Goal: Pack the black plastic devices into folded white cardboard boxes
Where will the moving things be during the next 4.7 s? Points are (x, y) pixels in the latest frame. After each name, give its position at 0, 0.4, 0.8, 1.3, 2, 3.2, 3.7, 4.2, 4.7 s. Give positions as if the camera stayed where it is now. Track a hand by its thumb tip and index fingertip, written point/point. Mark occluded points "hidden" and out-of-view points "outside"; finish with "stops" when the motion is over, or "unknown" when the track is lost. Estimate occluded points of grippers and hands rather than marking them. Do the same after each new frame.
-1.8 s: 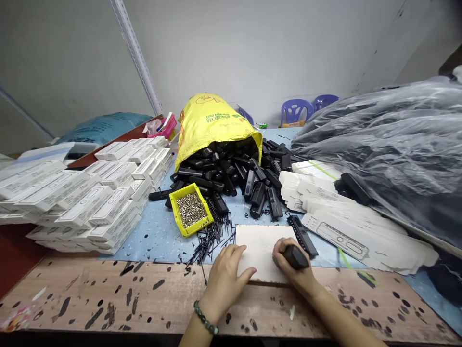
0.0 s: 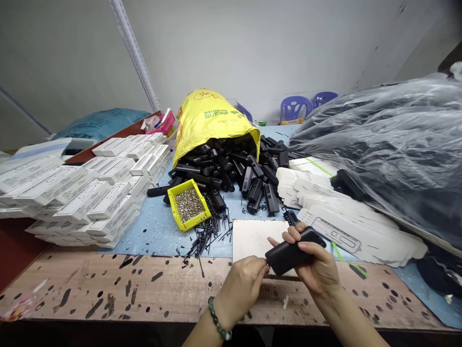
black plastic device: (292, 253) (294, 252) (321, 271) (289, 247) (287, 247) (334, 157) (321, 164) stops
black plastic device: (284, 159) (284, 159) (284, 159) (284, 159) (284, 159) (284, 159) (282, 153) (278, 174) (278, 232)
left hand: (264, 268)/(268, 275) (267, 271)/(270, 273) (246, 265)/(243, 245) (261, 275)/(258, 250) (263, 262)/(263, 265) unknown
right hand: (298, 243)/(302, 232) (298, 246)/(303, 237) (290, 269)/(300, 265) (289, 238)/(294, 231) (296, 225)/(295, 226) (329, 160)/(329, 152) (277, 156)/(284, 151) (278, 182)/(271, 173) (280, 219)/(282, 217)

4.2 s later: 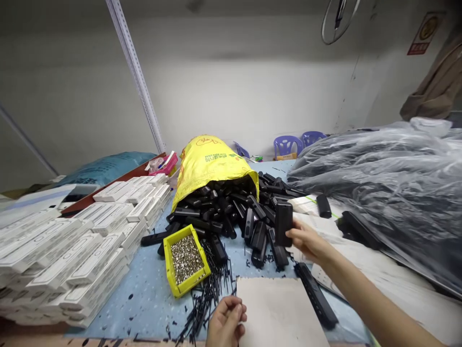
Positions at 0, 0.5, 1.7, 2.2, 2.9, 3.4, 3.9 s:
black plastic device: (284, 224) (296, 308) (297, 331) (306, 308) (319, 326) (265, 290) (249, 292)
flat white cardboard box: (334, 283) (334, 283) (334, 283) (334, 283) (334, 283) (364, 292) (285, 329)
left hand: (243, 303)/(238, 304) (262, 325)/(258, 321) (235, 319)/(233, 302) outside/(269, 323) outside/(264, 307) (263, 309)/(257, 290) (283, 306)/(278, 274)
right hand: (285, 231)/(276, 219) (295, 286)/(296, 281) (280, 334)/(285, 331) (297, 290)/(301, 289) (296, 329)/(302, 323) (365, 294)/(367, 270) outside/(286, 322)

